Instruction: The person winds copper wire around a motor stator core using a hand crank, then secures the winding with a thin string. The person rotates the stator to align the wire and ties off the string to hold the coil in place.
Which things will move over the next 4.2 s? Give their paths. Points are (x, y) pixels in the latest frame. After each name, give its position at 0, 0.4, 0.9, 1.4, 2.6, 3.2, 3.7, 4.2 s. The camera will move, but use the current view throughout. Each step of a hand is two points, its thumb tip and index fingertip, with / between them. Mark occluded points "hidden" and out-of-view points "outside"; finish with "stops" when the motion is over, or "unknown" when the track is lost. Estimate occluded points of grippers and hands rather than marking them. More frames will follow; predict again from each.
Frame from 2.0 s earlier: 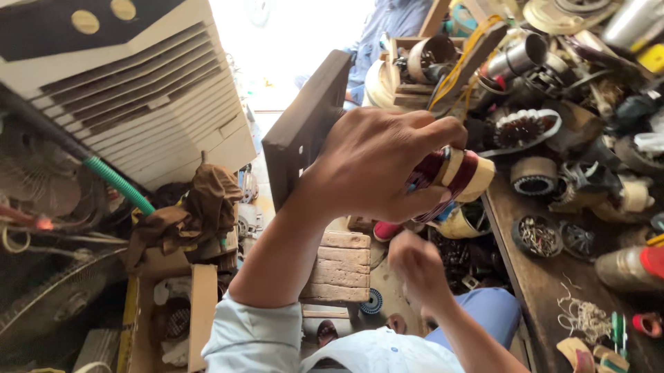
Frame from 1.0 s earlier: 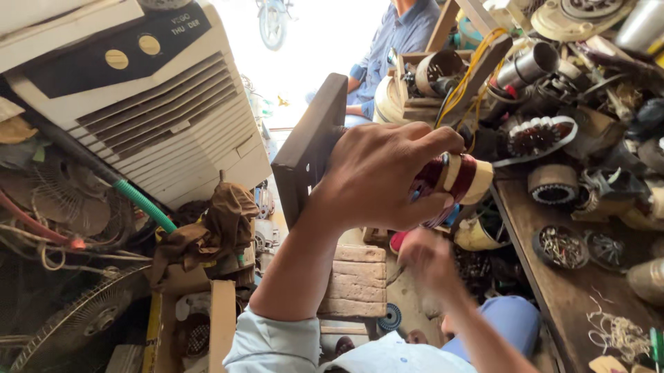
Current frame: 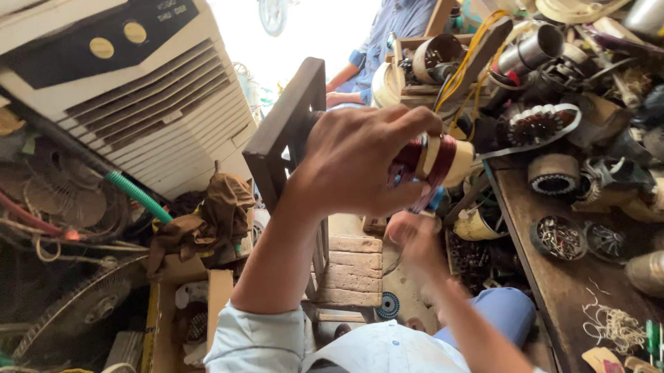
stepped core wound with copper wire: (427, 161) (431, 187) (427, 185) (431, 186) (421, 159) (419, 151) (414, 151) (418, 158)
dark metal winding frame: (288, 135) (290, 142) (286, 140) (289, 140) (280, 132) stops
left hand: (426, 177)/(435, 130) (425, 203)/(440, 151) (422, 204)/(433, 154) (430, 200)/(435, 156) (415, 180)/(425, 133) (416, 169)/(423, 124) (412, 169)/(420, 123) (411, 174)/(423, 128)
right hand: (395, 227)/(414, 202) (434, 175)/(440, 160) (416, 199)/(421, 182) (412, 210)/(411, 197) (416, 293)/(415, 301) (404, 297)/(406, 307) (388, 270)/(390, 275) (383, 270)/(386, 261)

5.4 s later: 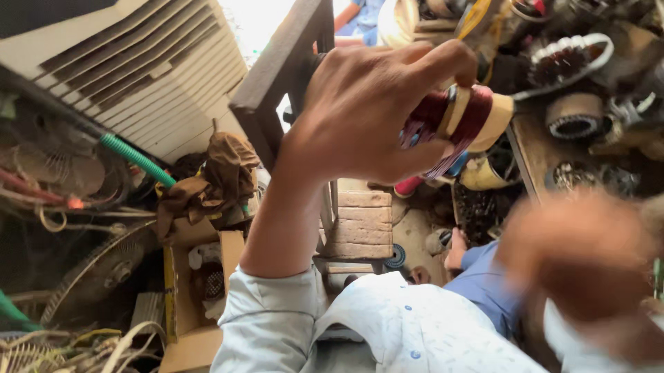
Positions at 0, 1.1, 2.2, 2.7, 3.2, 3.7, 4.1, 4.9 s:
stepped core wound with copper wire: (454, 118) (463, 115) (463, 105) (445, 85) (467, 91) (463, 94) (461, 106) (448, 102)
dark metal winding frame: (284, 83) (300, 79) (302, 77) (288, 76) (310, 73) (306, 71) (304, 75) (284, 79)
left hand: (441, 137)/(456, 75) (460, 136)/(468, 79) (459, 127)/(469, 68) (444, 110)/(453, 51) (462, 119)/(479, 47) (463, 120)/(478, 59) (451, 127)/(471, 65) (446, 124)/(454, 67)
right hand: (487, 246)/(492, 209) (493, 215)/(502, 213) (461, 245)/(465, 245) (414, 219)/(412, 225) (419, 156)/(426, 149) (420, 162)/(436, 135) (513, 60)/(504, 67) (411, 248)/(414, 238)

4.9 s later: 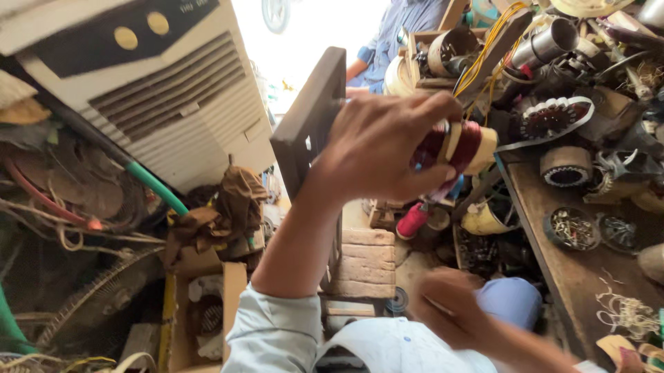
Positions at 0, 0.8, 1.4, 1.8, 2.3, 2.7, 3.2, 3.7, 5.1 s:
stepped core wound with copper wire: (450, 147) (470, 186) (471, 187) (454, 139) (461, 156) (455, 152) (461, 152) (449, 115) (446, 129)
dark metal winding frame: (309, 122) (327, 139) (327, 143) (307, 122) (314, 130) (308, 133) (315, 124) (309, 106) (311, 118)
left hand: (448, 166)/(454, 119) (460, 207)/(476, 155) (460, 208)/(475, 155) (448, 161)/(453, 111) (456, 173)/(464, 130) (450, 170)/(459, 118) (455, 171)/(465, 116) (447, 134)/(446, 84) (442, 150)/(455, 99)
right hand: (416, 284)/(419, 274) (488, 158)/(486, 165) (533, 191)/(534, 197) (406, 288)/(412, 291) (416, 186)/(416, 195) (440, 333)/(448, 332) (434, 155)/(432, 164) (409, 231)/(408, 242) (428, 152)/(421, 162)

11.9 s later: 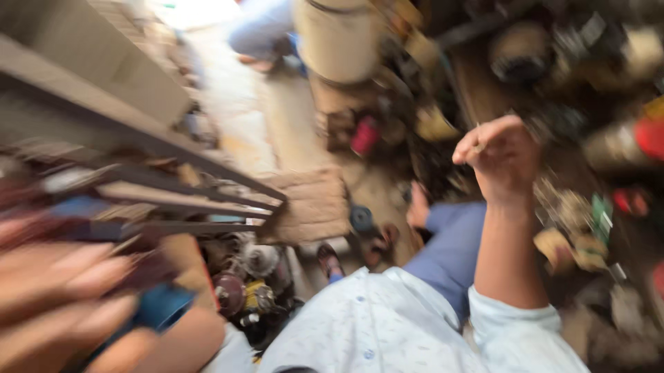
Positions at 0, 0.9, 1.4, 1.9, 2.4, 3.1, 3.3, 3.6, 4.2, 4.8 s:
stepped core wound with copper wire: hidden (10, 283) (27, 281) (31, 283) (35, 286) (9, 279) (17, 278) (17, 276) outside outside
short piece of thin string: hidden (214, 277) (218, 307) (229, 301) (235, 305) (232, 283) (225, 272) (235, 289) (197, 285) hidden
right hand: (471, 156)/(486, 146) (231, 250)/(227, 257) (229, 311)/(222, 287) (230, 290)/(236, 282) (261, 303)/(243, 304) (252, 260)/(242, 265) (244, 249)/(239, 256) (253, 277)/(255, 257) (290, 252)/(295, 235) (218, 272)/(221, 243)

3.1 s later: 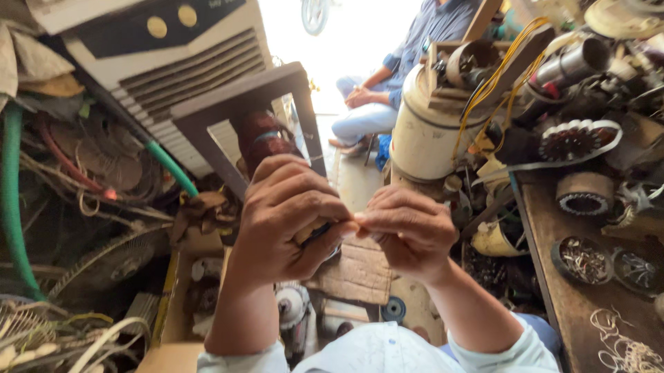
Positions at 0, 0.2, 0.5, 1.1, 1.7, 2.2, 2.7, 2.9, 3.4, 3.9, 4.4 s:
stepped core wound with copper wire: (274, 157) (275, 160) (275, 159) (271, 141) (267, 138) (269, 155) (266, 151) (262, 155) (278, 151) (273, 203) (284, 148)
dark metal winding frame: (249, 116) (247, 116) (245, 114) (244, 100) (237, 93) (234, 114) (235, 106) (232, 106) (245, 111) (317, 177) (261, 99)
short piece of thin string: (355, 221) (353, 212) (349, 231) (342, 208) hidden hidden hidden hidden hidden (275, 262) hidden
left hand: (362, 226)/(340, 218) (362, 226)/(344, 223) (358, 228)/(339, 223) (349, 205)/(328, 198) (348, 211)/(328, 202) (363, 226)/(347, 215) (358, 236)/(341, 224) (360, 247)/(341, 229) (377, 239)/(352, 214) (272, 273)/(278, 260) (360, 230)/(337, 214)
right hand: (360, 223)/(361, 216) (358, 213)/(359, 212) (355, 236)/(356, 228) (380, 235)/(385, 227) (336, 223)/(349, 201) (426, 335)/(430, 329) outside (402, 370)/outside (470, 332)/(468, 326) outside (439, 292)/(440, 266)

